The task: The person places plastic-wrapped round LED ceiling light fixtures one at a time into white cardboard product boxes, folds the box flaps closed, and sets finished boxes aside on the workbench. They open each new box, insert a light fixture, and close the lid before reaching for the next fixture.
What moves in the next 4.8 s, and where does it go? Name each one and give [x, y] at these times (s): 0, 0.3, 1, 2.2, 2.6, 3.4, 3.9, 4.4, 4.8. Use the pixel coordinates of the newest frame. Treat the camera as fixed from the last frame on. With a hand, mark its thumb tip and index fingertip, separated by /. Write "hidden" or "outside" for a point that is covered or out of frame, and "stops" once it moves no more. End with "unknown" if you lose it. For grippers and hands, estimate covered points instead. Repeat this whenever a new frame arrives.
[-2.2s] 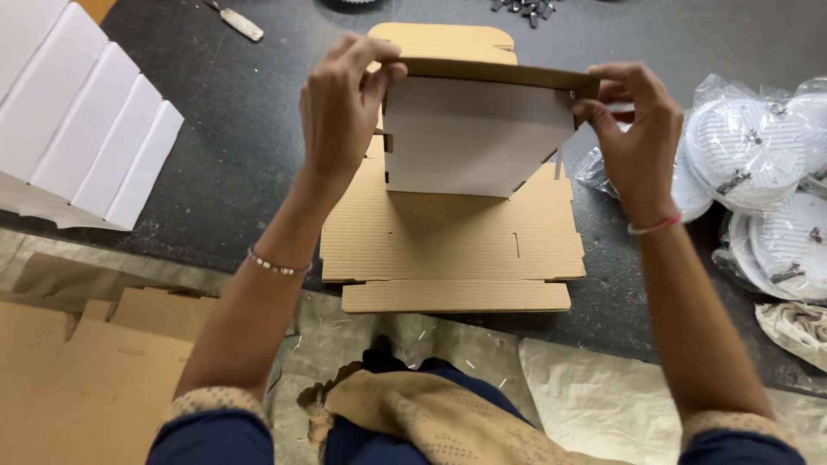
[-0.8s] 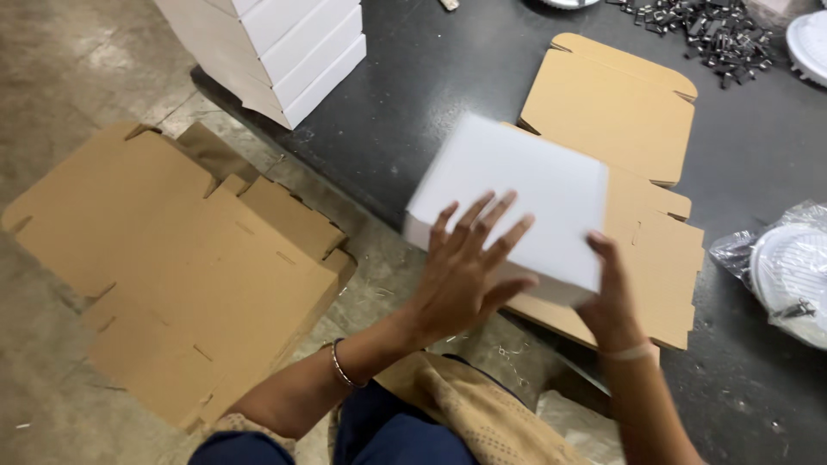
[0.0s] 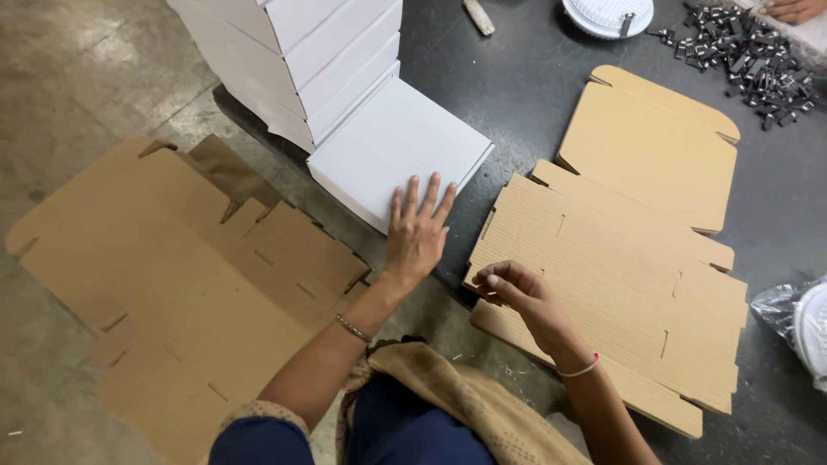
white cardboard box: [398, 152] [416, 137] [407, 135] [400, 133] stops
white and brown folding cardboard box: [610, 282] [610, 282] [610, 282] [610, 282] [610, 282] [630, 290] [624, 297] [626, 288] [614, 295]
left hand: [444, 231]/[451, 186] [445, 201]/[466, 172] [432, 188]/[456, 161] [492, 261]/[488, 232] [483, 275]/[472, 250] [508, 270]/[511, 250] [592, 356]/[584, 300] [607, 204]/[583, 199] [601, 222]/[609, 190]
right hand: [493, 279]/[481, 278] [489, 273]/[477, 273] [536, 313]/[522, 308] [682, 314]/[689, 315] [716, 406]/[708, 408] [738, 423]/[732, 404] [630, 354]/[671, 337] [737, 297]/[716, 282] [685, 299]/[727, 290]

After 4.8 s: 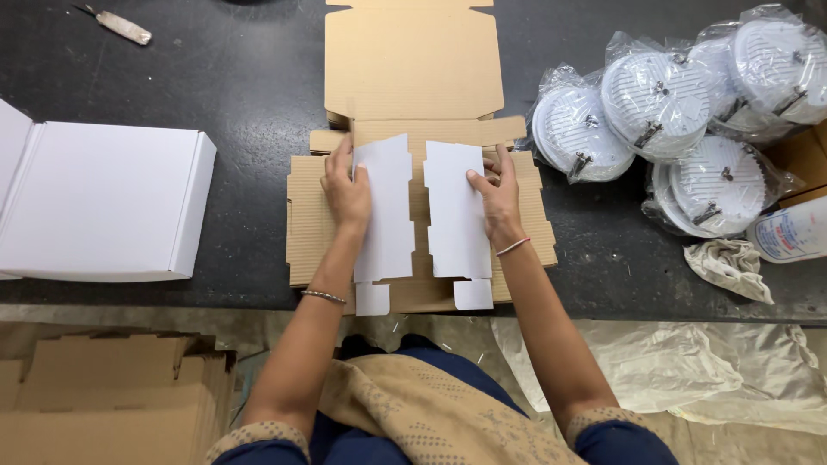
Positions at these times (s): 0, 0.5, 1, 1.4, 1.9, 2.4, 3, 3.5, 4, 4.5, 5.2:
white and brown folding cardboard box: [421, 207] [422, 218] [419, 218] [416, 214] [417, 214] [422, 198] [429, 198] [429, 200] [431, 201] [442, 179] [449, 181]
left hand: [361, 157]/[348, 125] [390, 150]/[382, 149] [345, 95]/[366, 133] [354, 333]/[336, 303] [379, 293]/[375, 259] [286, 124]/[318, 120] [349, 89]/[373, 109] [365, 131]/[351, 123] [376, 158]/[341, 125] [384, 223]/[356, 213] [430, 239]/[422, 232]
right hand: [469, 172]/[496, 143] [446, 159]/[454, 153] [488, 114]/[464, 130] [539, 295]/[520, 287] [428, 329]/[419, 297] [444, 270]/[435, 266] [442, 270]/[432, 265] [434, 279]/[398, 249] [424, 282]/[426, 275] [448, 250]/[446, 231] [441, 253]/[456, 242]

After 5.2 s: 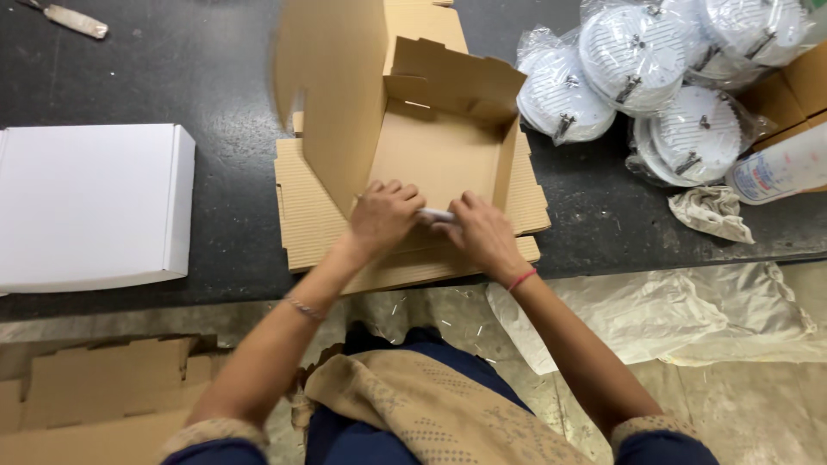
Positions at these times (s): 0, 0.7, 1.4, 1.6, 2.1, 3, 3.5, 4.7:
white and brown folding cardboard box: [437, 155] [395, 161] [383, 152] [384, 146] [379, 153] [394, 165] [378, 183] [394, 166]
plastic-wrapped round LED light: [631, 54] [631, 54] [631, 54] [631, 54] [631, 54] [631, 54] [635, 54] [398, 186]
left hand: [423, 216]/[415, 210] [402, 218]/[385, 209] [394, 220]/[385, 208] [390, 207]/[376, 176] [405, 207]/[398, 211] [442, 258]/[438, 219] [463, 245]/[456, 205] [309, 143]/[222, 86]
right hand: [436, 228]/[449, 216] [485, 211]/[482, 196] [476, 184]/[453, 179] [455, 175]/[425, 150] [422, 210]/[432, 192] [559, 129]/[571, 112] [608, 92]/[626, 67] [459, 134]/[460, 101]

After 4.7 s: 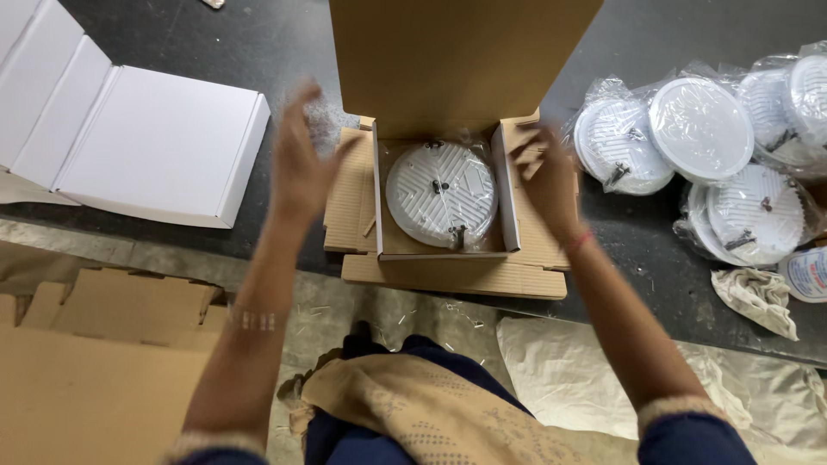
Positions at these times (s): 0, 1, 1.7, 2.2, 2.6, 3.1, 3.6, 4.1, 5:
white and brown folding cardboard box: [442, 174] [441, 203] [457, 97] [466, 70] stops
left hand: [372, 132]/[311, 65] [385, 263]/[385, 204] [392, 83]/[358, 30] outside outside outside outside outside outside
right hand: [511, 158]/[519, 127] [513, 263]/[507, 199] [546, 100]/[570, 68] [585, 22]/[582, 26] [581, 25]/[579, 6] [585, 45]/[584, 14] [585, 44]/[585, 21] [590, 50]/[590, 26] [586, 59]/[587, 34]

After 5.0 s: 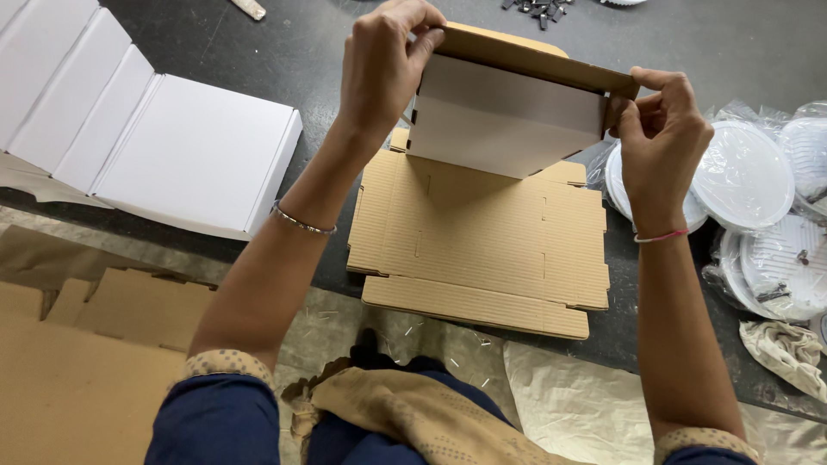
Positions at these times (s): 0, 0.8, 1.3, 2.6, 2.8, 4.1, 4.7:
white and brown folding cardboard box: [508, 106] [506, 105] [508, 106] [500, 112] [502, 106] [286, 120] [207, 124]
left hand: [441, 29]/[438, 23] [419, 48]/[430, 26] [435, 46]/[437, 6] [430, 83]/[424, 77] [416, 90]/[403, 66] [175, 198]/[129, 192] [299, 200]/[226, 167]
right hand: [629, 104]/[633, 80] [624, 100]/[631, 79] [626, 101]/[631, 75] [584, 130]/[596, 126] [582, 120]/[600, 109] [341, 135]/[364, 126] [269, 155]/[304, 135]

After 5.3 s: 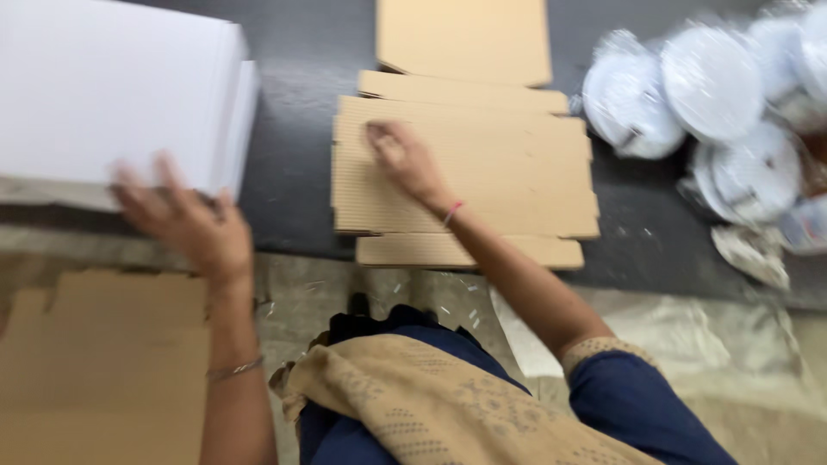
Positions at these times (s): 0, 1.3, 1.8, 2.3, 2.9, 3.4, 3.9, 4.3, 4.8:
white and brown folding cardboard box: [116, 103] [143, 104] stops
white and brown folding cardboard box: [465, 171] [479, 155] [469, 163] [475, 156] [463, 174] stops
left hand: [222, 194]/[164, 158] [343, 201]/[344, 196] [465, 222]/[444, 180] [407, 76]/[383, 87] [431, 127]/[427, 99] [416, 48]/[419, 71] [293, 120]/[319, 128] [432, 287]/[426, 259] [446, 242]/[440, 193]
right hand: [374, 138]/[372, 127] [619, 205]/[603, 191] [479, 206]/[514, 171] [546, 96]/[531, 111] [504, 139]/[514, 108] [530, 82]/[515, 100] [625, 158]/[585, 154] [491, 287]/[496, 268] [432, 317]/[436, 256]

